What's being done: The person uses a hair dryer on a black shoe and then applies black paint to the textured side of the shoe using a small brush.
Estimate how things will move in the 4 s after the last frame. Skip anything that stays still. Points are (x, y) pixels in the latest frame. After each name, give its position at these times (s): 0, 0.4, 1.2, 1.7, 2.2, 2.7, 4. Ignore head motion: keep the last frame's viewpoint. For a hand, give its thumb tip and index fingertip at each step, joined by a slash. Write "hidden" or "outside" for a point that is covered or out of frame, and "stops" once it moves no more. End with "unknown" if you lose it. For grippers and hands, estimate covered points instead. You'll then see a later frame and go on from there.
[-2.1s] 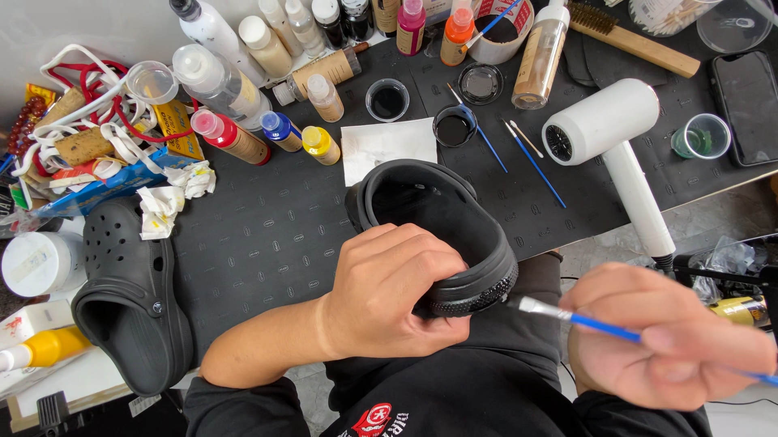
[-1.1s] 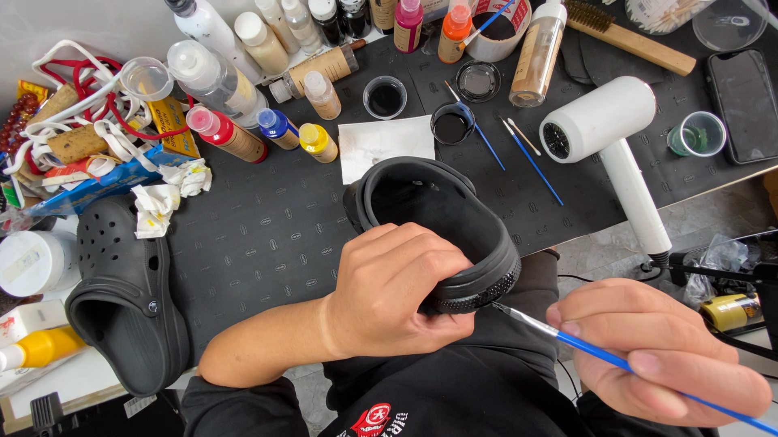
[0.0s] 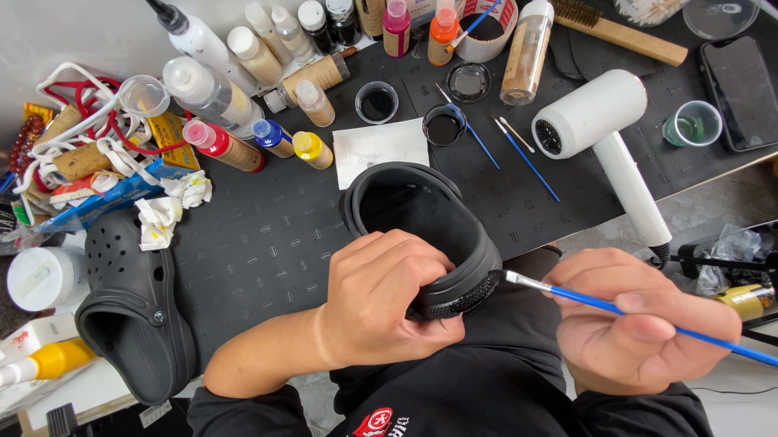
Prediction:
black clog shoe: (423, 231) (425, 247) (415, 260) (415, 260) (418, 259) (423, 253) (420, 251)
blue flat paintbrush: (632, 316) (633, 320) (613, 376) (619, 371) (615, 372) (615, 383) (625, 382)
left hand: (451, 295)/(440, 275) (451, 314)/(439, 298) (454, 316)/(441, 288) (463, 315)/(456, 269) (467, 315)/(462, 268) (476, 316)/(470, 277) (473, 320)/(469, 277)
right hand: (659, 336)/(651, 289) (662, 341)/(641, 300) (637, 404)/(629, 344) (653, 414)/(635, 345) (635, 409)/(629, 351) (654, 421)/(644, 355) (661, 436)/(642, 368)

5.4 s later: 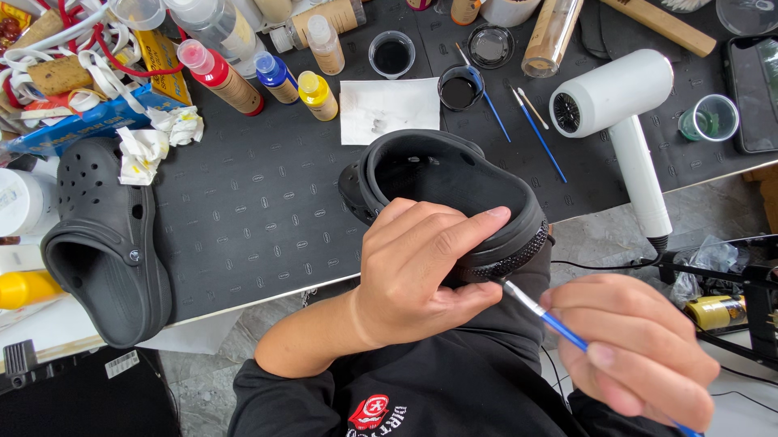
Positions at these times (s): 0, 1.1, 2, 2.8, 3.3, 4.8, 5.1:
blue flat paintbrush: (592, 352) (598, 350) (604, 351) (607, 350) (581, 362) (567, 367) (570, 362)
right hand: (622, 397)/(628, 339) (607, 387)/(627, 341) (617, 397)/(631, 336) (611, 379)/(627, 337) (583, 376)/(611, 353) (574, 391)/(599, 359) (568, 391)/(600, 351)

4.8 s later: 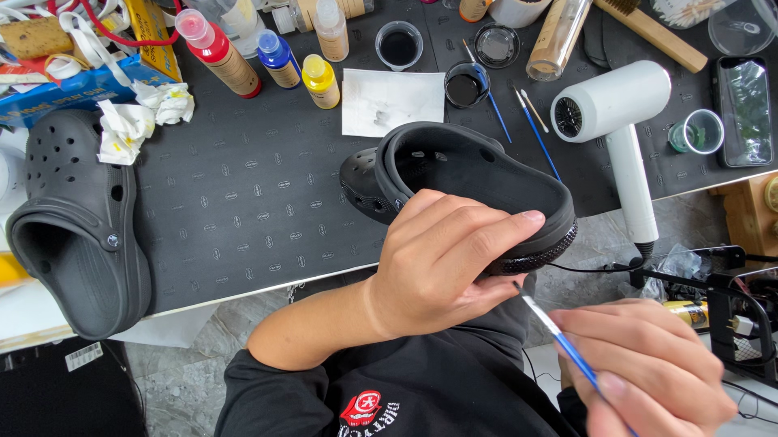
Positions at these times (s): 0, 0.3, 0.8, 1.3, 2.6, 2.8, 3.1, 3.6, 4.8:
black clog shoe: (459, 189) (459, 191) (456, 193) (479, 206) (465, 230) (459, 234) (461, 237) stops
blue flat paintbrush: (583, 368) (588, 363) (590, 355) (696, 350) (686, 339) (673, 358) (673, 332) (682, 360) (684, 382)
left hand: (523, 282)/(532, 215) (522, 285)/(532, 217) (525, 283)/(531, 222) (521, 291)/(522, 250) (490, 305)/(495, 274) (486, 309)/(490, 278) (486, 309)/(490, 285) (489, 309)/(490, 285) (490, 307)/(493, 277)
right hand: (591, 393)/(616, 360) (588, 392)/(618, 352) (599, 405)/(621, 348) (722, 386)/(699, 321) (731, 355)/(664, 310) (660, 380)/(641, 327) (679, 343)/(664, 301) (665, 361)/(670, 320) (669, 403)/(660, 352)

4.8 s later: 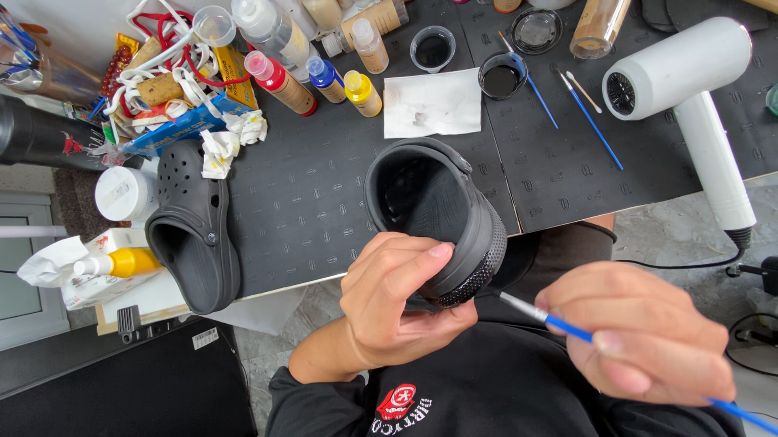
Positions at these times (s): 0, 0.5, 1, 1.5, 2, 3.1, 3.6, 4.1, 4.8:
black clog shoe: (435, 218) (436, 221) (437, 226) (437, 226) (442, 228) (422, 234) (394, 239) (385, 237) (392, 230)
blue flat paintbrush: (626, 352) (643, 354) (636, 339) (644, 295) (647, 286) (641, 308) (599, 327) (688, 151) (530, 34)
left hand: (473, 284)/(444, 248) (474, 290)/(447, 258) (482, 307)/(452, 275) (480, 304)/(453, 280) (472, 299)/(455, 284) (446, 303)/(417, 283) (413, 300)/(379, 275) (403, 302)/(355, 272) (404, 301)/(357, 268)
right hand: (603, 369)/(610, 324) (639, 381)/(635, 329) (660, 355)/(632, 308) (663, 309)/(636, 273) (629, 281)/(603, 266) (645, 312)/(594, 286) (579, 329)/(541, 290) (662, 128)/(632, 141) (513, 42)/(521, 47)

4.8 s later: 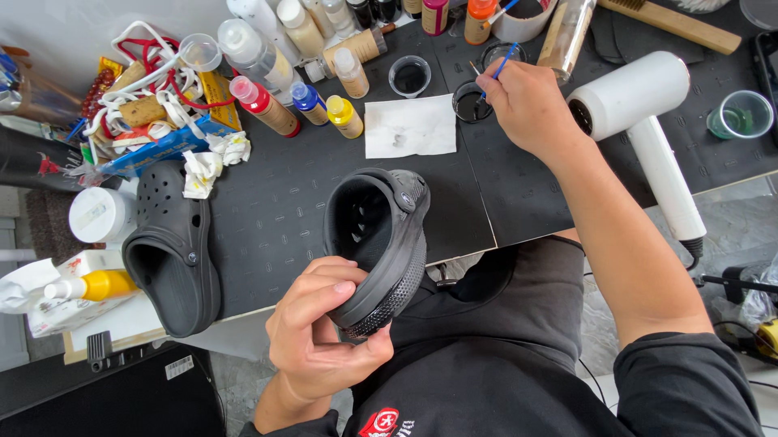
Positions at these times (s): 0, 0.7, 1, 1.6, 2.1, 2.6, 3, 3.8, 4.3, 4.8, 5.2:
black clog shoe: (377, 245) (362, 250) (359, 249) (363, 253) (368, 253) (376, 254) (389, 249) (406, 253) (409, 250) (407, 254) (401, 256)
blue flat paintbrush: (496, 73) (509, 80) (556, 199) (527, 296) (519, 354) (529, 366) (525, 382) (574, 392) (545, 373) (569, 364) (568, 318)
left hand: (389, 314)/(345, 281) (383, 309)/(340, 281) (379, 307)/(341, 279) (382, 316)/(344, 288) (387, 320)/(351, 292) (394, 319)/(369, 287) (412, 310)/(384, 279) (451, 333)/(416, 309) (461, 341)/(428, 310) (454, 345)/(419, 318) (449, 358)/(407, 328)
right hand: (481, 79)/(488, 84) (497, 77)/(496, 87) (566, 188)/(547, 186) (535, 301)/(506, 286) (496, 353)/(492, 322) (515, 365)/(506, 333) (515, 389)/(515, 340) (589, 419)/(551, 360) (540, 395)/(543, 349) (538, 360)/(538, 334) (551, 324)/(533, 300)

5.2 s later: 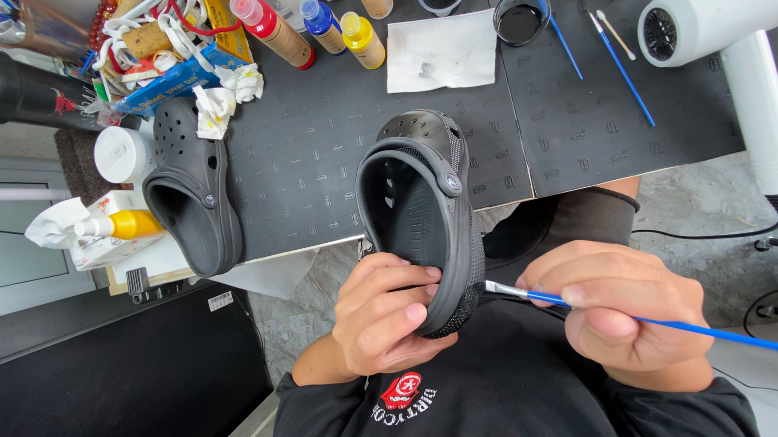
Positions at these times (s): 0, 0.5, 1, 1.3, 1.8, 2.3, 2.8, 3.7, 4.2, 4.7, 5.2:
black clog shoe: (422, 218) (416, 221) (409, 223) (406, 226) (404, 223) (402, 225) (403, 226) (408, 230) (411, 199) stops
blue flat paintbrush: (626, 313) (617, 298) (605, 343) (610, 333) (593, 356) (594, 350) (590, 378) (584, 329) (590, 314) (597, 281) (602, 292)
left hand: (471, 329)/(421, 305) (466, 332)/(408, 312) (452, 317)/(393, 306) (448, 322)/(387, 310) (437, 316)/(381, 296) (436, 310)/(381, 288) (439, 309)/(385, 281) (442, 336)/(383, 310) (445, 318)/(390, 300) (446, 309)/(393, 290) (440, 300)/(384, 288)
right hand: (602, 320)/(580, 284) (607, 306)/(572, 269) (616, 362)/(559, 308) (602, 345)/(558, 299) (571, 347)/(555, 323) (572, 340)/(559, 318) (567, 362)/(561, 338) (570, 331)/(551, 297) (595, 313)/(558, 283) (584, 274)/(552, 259) (579, 279)/(546, 261)

